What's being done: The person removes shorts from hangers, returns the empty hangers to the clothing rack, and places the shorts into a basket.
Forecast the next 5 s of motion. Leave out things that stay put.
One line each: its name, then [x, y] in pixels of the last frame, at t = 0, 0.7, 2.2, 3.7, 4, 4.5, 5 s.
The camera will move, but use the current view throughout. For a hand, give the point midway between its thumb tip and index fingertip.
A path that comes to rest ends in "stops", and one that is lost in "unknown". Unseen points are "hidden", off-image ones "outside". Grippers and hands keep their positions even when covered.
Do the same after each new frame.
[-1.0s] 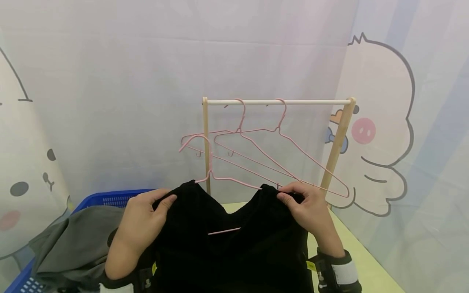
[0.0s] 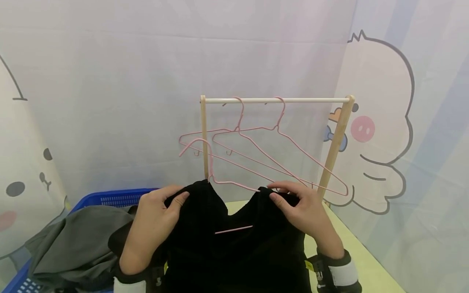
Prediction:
pink wire hanger: [213, 192] [228, 199] [224, 200] [222, 200] stops
left hand: [192, 193] [205, 196] [201, 197] [199, 196] stops
right hand: [272, 191] [260, 202] [281, 207] stops

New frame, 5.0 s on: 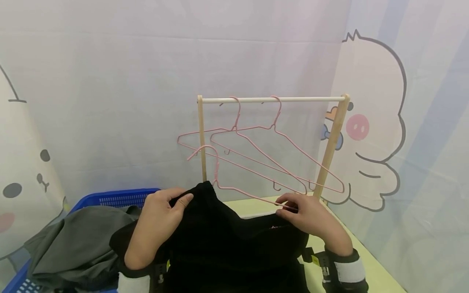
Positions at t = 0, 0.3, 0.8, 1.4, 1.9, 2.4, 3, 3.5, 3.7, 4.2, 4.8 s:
black shorts: [221, 256] [223, 255] [227, 254] [224, 252] [213, 256] [214, 256] [214, 255] [211, 258] [212, 258] [211, 258] [222, 263]
pink wire hanger: [218, 198] [222, 198] [233, 199] [225, 195] [215, 190] [215, 189] [233, 183] [303, 175] [315, 176] [328, 171] [330, 158]
left hand: [196, 194] [200, 196] [209, 201] [201, 194] [192, 190] [194, 191] [195, 190] [185, 190] [183, 189] [184, 190] [205, 198]
right hand: [276, 208] [262, 206] [254, 199] [267, 200] [293, 197] [285, 193] [307, 187] [374, 183] [391, 185] [411, 185] [406, 182]

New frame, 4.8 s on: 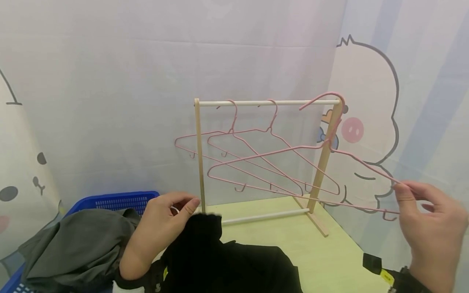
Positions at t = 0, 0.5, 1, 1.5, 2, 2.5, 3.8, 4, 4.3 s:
black shorts: [218, 265] [238, 272] stops
pink wire hanger: [325, 160] [323, 159] [344, 150] [402, 136] [390, 132] [318, 132] [305, 146] stops
left hand: [202, 200] [192, 196] [189, 189] [200, 174] [206, 170] [207, 171] [206, 170] [202, 172] [186, 173]
right hand: [399, 183] [393, 182] [413, 183] outside outside [382, 153] [367, 168] stops

